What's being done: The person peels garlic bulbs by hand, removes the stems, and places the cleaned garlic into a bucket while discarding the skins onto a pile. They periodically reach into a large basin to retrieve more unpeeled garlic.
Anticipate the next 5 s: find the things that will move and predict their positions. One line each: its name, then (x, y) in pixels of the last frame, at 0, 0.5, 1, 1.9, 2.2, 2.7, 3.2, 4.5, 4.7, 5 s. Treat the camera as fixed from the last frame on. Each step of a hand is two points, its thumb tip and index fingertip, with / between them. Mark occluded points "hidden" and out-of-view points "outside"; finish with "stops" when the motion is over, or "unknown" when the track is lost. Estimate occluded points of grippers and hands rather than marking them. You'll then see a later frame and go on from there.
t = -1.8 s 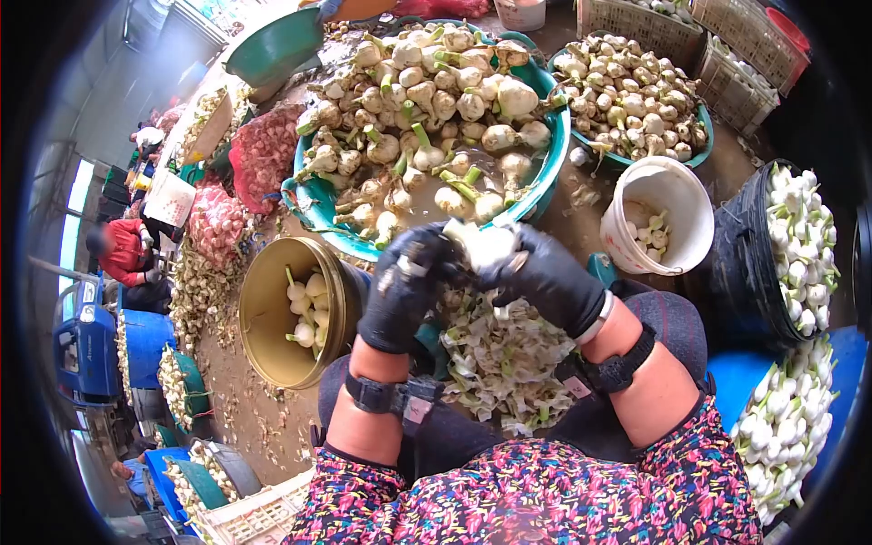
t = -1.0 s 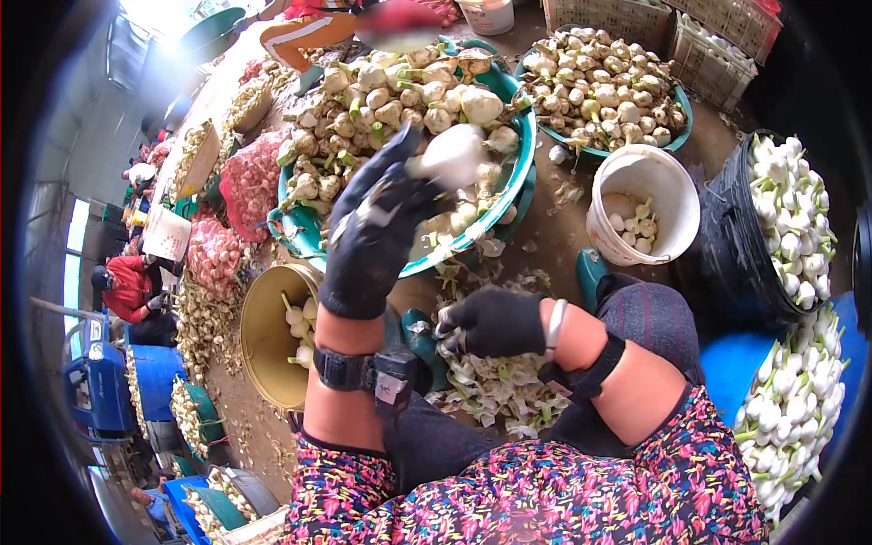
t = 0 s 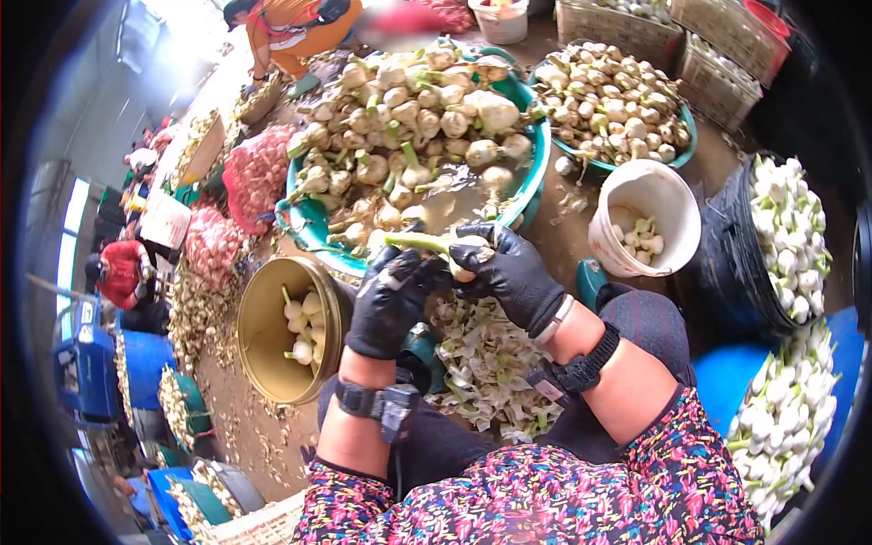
garlic bulb with green stem: (463, 253) (455, 255) (457, 259) (421, 267) (433, 268) (443, 275) (346, 257) hidden hidden hidden
garlic bulb with green stem: hidden (409, 224) (409, 224) (409, 224) (409, 224) (409, 224) (409, 224) (444, 258) (445, 258) (451, 258)
left hand: (430, 273)/(431, 248) (428, 260)/(430, 235) (430, 265)/(436, 247) (404, 260)/(406, 237) (408, 268)/(411, 245) (422, 267)/(428, 250) (317, 265)/(317, 248) (416, 272)/(418, 256) (414, 265)/(421, 249) (429, 273)/(435, 259)
right hand: (459, 249)/(457, 236) (449, 271)/(455, 233) (456, 255)/(455, 232) (467, 290)/(453, 279) (478, 280)/(467, 259) (473, 288)/(471, 281) (495, 334)/(495, 325) (443, 270)/(441, 225) (453, 250)/(444, 227) (462, 241)/(449, 227)

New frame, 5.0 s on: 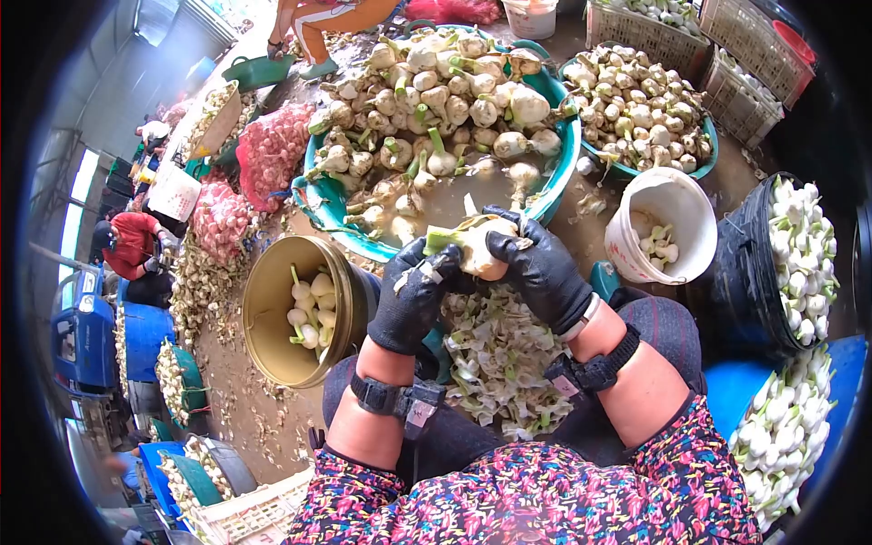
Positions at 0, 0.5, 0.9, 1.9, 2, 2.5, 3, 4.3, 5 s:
garlic bulb with green stem: (482, 249) (490, 279) (488, 270) (316, 240) (286, 262) hidden hidden hidden hidden
garlic bulb with green stem: (403, 228) (403, 228) (403, 228) (403, 228) (403, 228) (405, 220) (467, 257) (479, 248) (486, 298)
left hand: (459, 262)/(464, 248) (450, 274)/(454, 248) (455, 270)/(457, 244) (279, 246)/(281, 231) (271, 254)/(273, 248) (412, 241)/(406, 238) (418, 254)/(411, 218) (450, 263)/(454, 251) (457, 286)/(461, 271)
right hand: (496, 232)/(481, 217) (494, 270)/(475, 256) (490, 249)/(478, 236) (489, 272)/(496, 272) (493, 251)/(499, 253) (499, 263)/(501, 247) (465, 280)/(465, 225) (471, 273)/(490, 213) (485, 273)/(466, 292)

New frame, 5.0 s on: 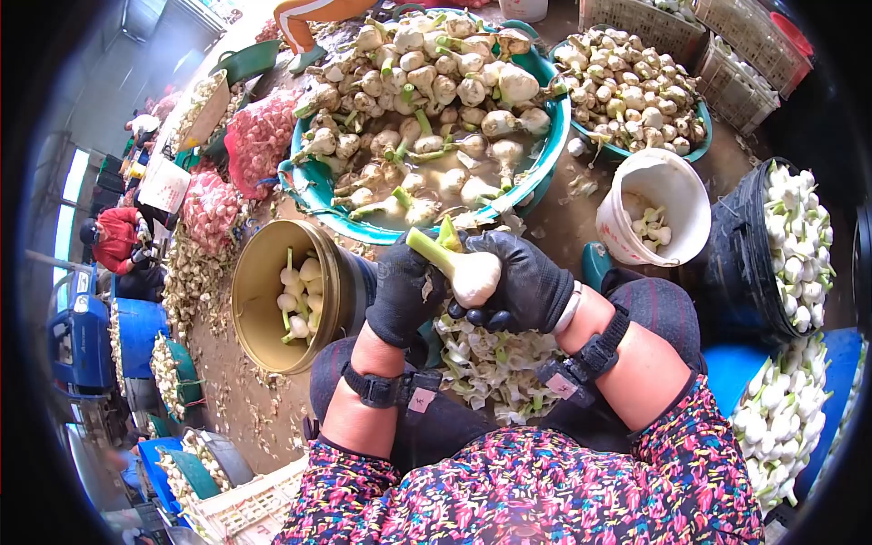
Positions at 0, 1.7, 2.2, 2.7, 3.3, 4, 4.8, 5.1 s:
garlic bulb with green stem: (471, 275) (305, 225) hidden hidden hidden hidden hidden hidden
garlic bulb with green stem: (477, 192) (477, 192) (491, 180) (472, 200) (472, 211) (468, 213) (469, 250) (474, 209)
left hand: (442, 264)/(447, 249) (280, 233)/(279, 222) (475, 197)/(492, 180) (440, 226)/(457, 207) (441, 245)/(453, 231) (449, 239)/(457, 228) (435, 237)/(446, 223) (448, 238)/(445, 210)
right hand: (470, 250)/(451, 269) (497, 279)/(486, 279) (488, 275)/(483, 255) (468, 237)/(475, 183) (481, 217)/(474, 189) (469, 225)/(469, 195) (480, 241)/(460, 245) (487, 217)/(474, 190)

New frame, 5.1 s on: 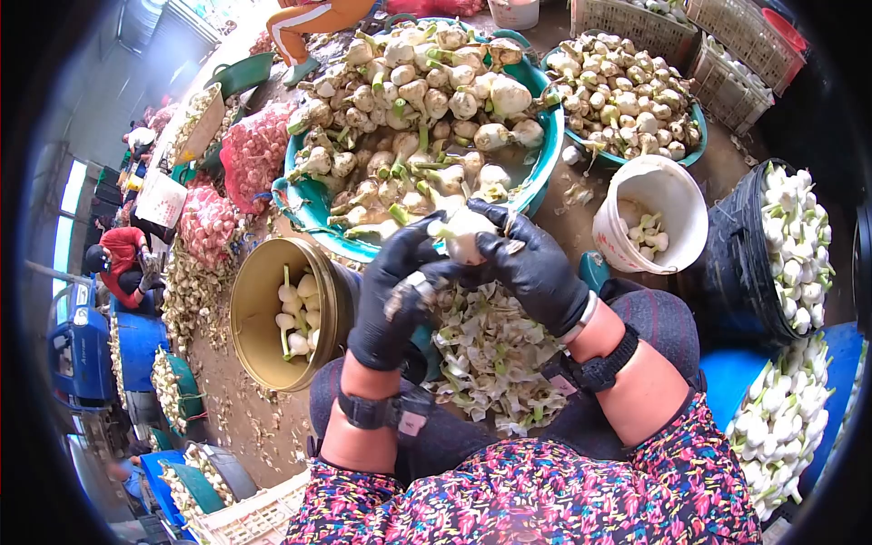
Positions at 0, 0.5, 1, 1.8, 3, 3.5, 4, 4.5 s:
garlic bulb with green stem: (465, 236) (427, 242) (469, 240) (244, 266) hidden hidden hidden hidden
left hand: (441, 261)/(438, 231) (414, 256)/(417, 234) (472, 277)/(470, 266) (239, 267)/(245, 261) (429, 248)/(432, 227) (434, 263)/(439, 241) (446, 270)/(452, 246) (436, 280)/(449, 264)
right hand: (479, 238)/(467, 210) (474, 285)/(466, 272) (480, 240)/(490, 240) (470, 337)/(485, 327) (440, 271)/(448, 233) (473, 238)/(462, 232) (456, 275)/(460, 228) (473, 246)/(465, 237)

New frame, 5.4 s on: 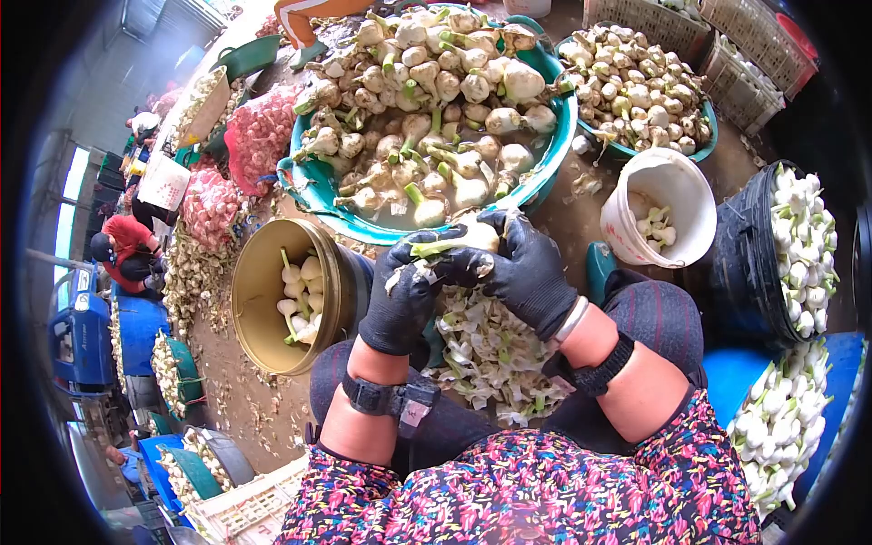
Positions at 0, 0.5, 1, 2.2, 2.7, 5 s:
garlic bulb with green stem: (476, 240) (473, 283) (356, 226) (504, 200) (476, 240) (455, 240)
left hand: (451, 262)/(458, 241) (449, 282)/(461, 269) (389, 244)/(390, 230) (486, 301)/(483, 256) (463, 259)/(463, 221) (445, 252)/(443, 229)
right hand: (468, 240)/(475, 223) (478, 282)/(470, 279) (493, 288)/(474, 276) (510, 215)/(506, 180) (505, 218)/(489, 205) (491, 301)/(482, 269)

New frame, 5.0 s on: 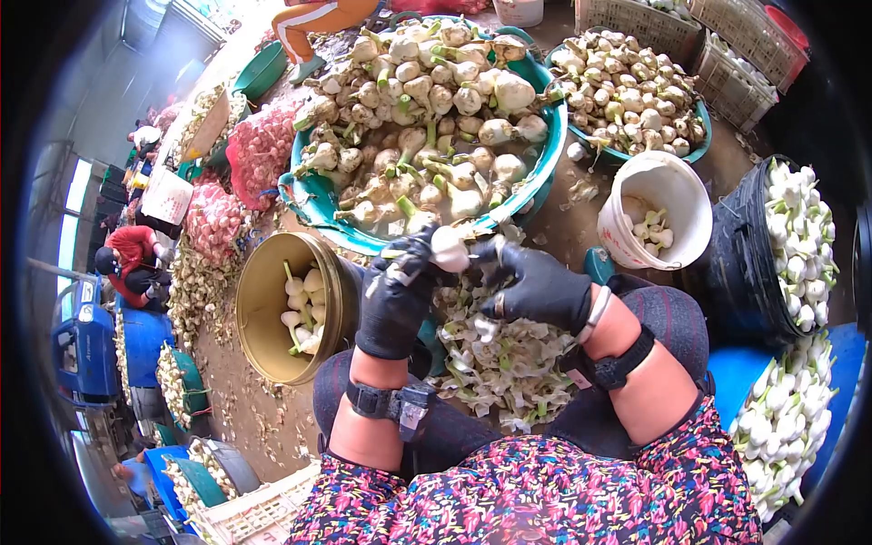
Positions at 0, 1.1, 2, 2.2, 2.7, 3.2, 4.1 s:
garlic bulb with green stem: (420, 221) (462, 249) (465, 246) (477, 276) (472, 267) (429, 250) (466, 242)
left hand: (439, 261)/(437, 240) (434, 260)/(437, 232) (434, 253)/(445, 242) (437, 259)/(443, 244) (447, 262)/(457, 246) (407, 250)/(417, 236) (436, 254)/(439, 227)
right hand: (485, 308)/(476, 277) (457, 281)/(449, 218) (483, 230)/(465, 217) (482, 236)/(454, 260) (469, 240)/(451, 249) (478, 318)/(477, 300) (464, 266)/(471, 203)

